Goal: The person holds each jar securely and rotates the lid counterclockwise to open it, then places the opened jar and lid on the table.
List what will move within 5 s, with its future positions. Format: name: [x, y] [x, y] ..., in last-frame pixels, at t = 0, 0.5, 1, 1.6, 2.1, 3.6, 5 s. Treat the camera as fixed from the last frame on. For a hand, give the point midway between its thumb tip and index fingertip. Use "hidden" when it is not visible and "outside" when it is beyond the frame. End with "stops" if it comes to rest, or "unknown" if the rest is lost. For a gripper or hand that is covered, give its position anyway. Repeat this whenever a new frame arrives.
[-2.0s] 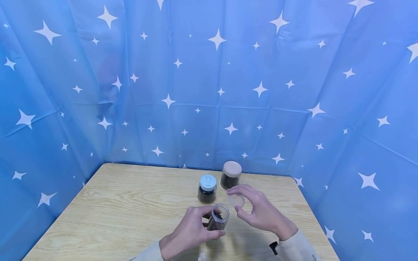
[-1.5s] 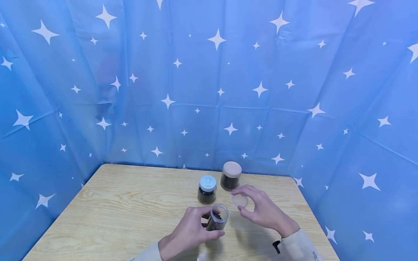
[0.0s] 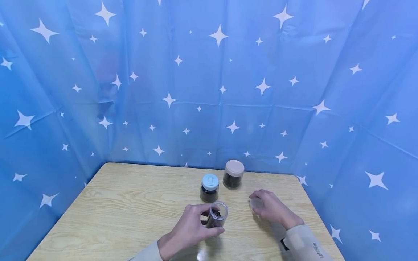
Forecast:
small clear jar with dark contents: [217, 216] [217, 214] [215, 212] [205, 206] [200, 202] [175, 187] [173, 189]
left hand: [228, 220] [227, 219] [225, 217] [214, 209] [208, 203] [181, 187] [179, 180]
right hand: [256, 204] [259, 207] [257, 205] [258, 201] [257, 202] [244, 203] [236, 197]

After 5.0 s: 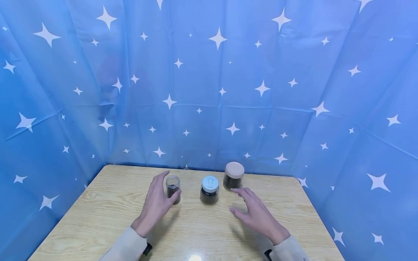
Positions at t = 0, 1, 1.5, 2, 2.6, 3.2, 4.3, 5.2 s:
wide glass jar with blue lid: [210, 194] [210, 194] [210, 194] [209, 195] [210, 195] [211, 196] [214, 210] [215, 221]
light blue jar lid: [210, 183] [210, 183] [210, 183] [210, 183] [210, 184] [211, 186] [214, 200] [214, 208]
left hand: [179, 181] [200, 188] [207, 191] [213, 194] [217, 197] [220, 199] [224, 204] [225, 213]
right hand: [236, 199] [228, 194] [223, 192] [218, 189] [214, 190] [213, 192] [219, 206] [217, 217]

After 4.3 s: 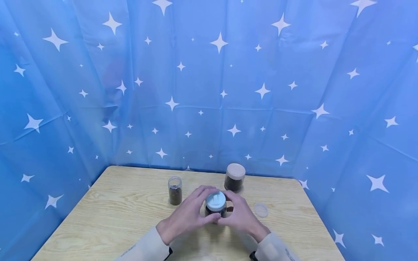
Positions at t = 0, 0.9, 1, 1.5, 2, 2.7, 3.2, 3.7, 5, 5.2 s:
wide glass jar with blue lid: [216, 210] [216, 219] [216, 220] [217, 222] [217, 222] [217, 218] stops
light blue jar lid: [216, 200] [215, 207] [216, 209] [217, 213] [216, 213] [216, 207] stops
left hand: [225, 204] [226, 212] [227, 213] [229, 216] [229, 216] [230, 210] stops
right hand: [221, 206] [218, 217] [218, 217] [218, 219] [219, 219] [219, 214] stops

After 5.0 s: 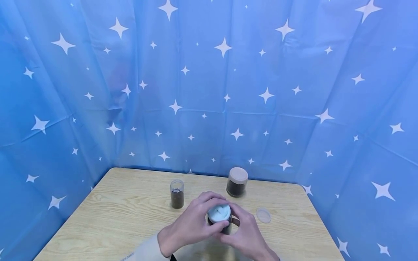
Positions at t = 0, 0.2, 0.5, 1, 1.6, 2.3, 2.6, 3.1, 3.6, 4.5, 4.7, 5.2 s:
wide glass jar with blue lid: [220, 223] [220, 223] [219, 223] [220, 224] [222, 226] [226, 230] [226, 230] [226, 229] [225, 225] [226, 225] [226, 226] [225, 229]
light blue jar lid: [219, 212] [218, 211] [217, 211] [219, 212] [222, 214] [227, 218] [226, 218] [226, 217] [226, 213] [227, 214] [227, 214] [226, 217]
left hand: [233, 215] [233, 212] [231, 212] [234, 215] [234, 218] [236, 221] [237, 221] [237, 220] [236, 218] [237, 219] stops
right hand: [221, 218] [221, 217] [220, 218] [221, 220] [223, 221] [227, 225] [227, 226] [228, 224] stops

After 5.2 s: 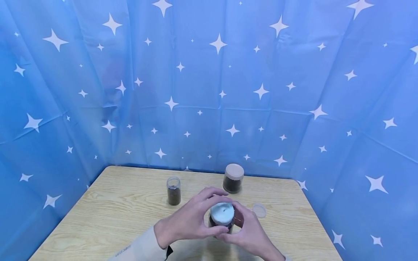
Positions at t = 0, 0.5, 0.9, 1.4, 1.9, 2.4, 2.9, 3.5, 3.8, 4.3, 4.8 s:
left hand: [234, 216] [232, 216] [233, 216] [233, 213] [232, 211] [233, 213] [237, 220] [234, 227] [235, 227] [235, 225] [238, 220]

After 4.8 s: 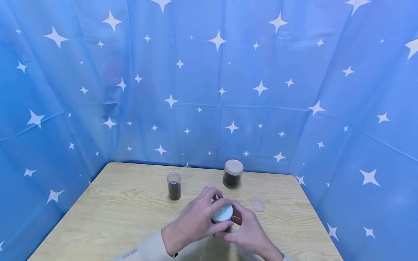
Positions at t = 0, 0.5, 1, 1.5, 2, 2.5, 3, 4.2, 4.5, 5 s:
wide glass jar with blue lid: [222, 222] [221, 222] [221, 222] [222, 225] [221, 226] [221, 222] [221, 216] [220, 208] stops
light blue jar lid: [222, 212] [221, 211] [221, 210] [222, 213] [221, 212] [222, 209] [221, 203] [220, 196] stops
left hand: [237, 214] [235, 214] [234, 213] [233, 219] [230, 220] [233, 216] [235, 206] [232, 197] stops
right hand: [223, 219] [221, 217] [223, 216] [223, 220] [222, 217] [223, 215] [222, 210] [222, 204] stops

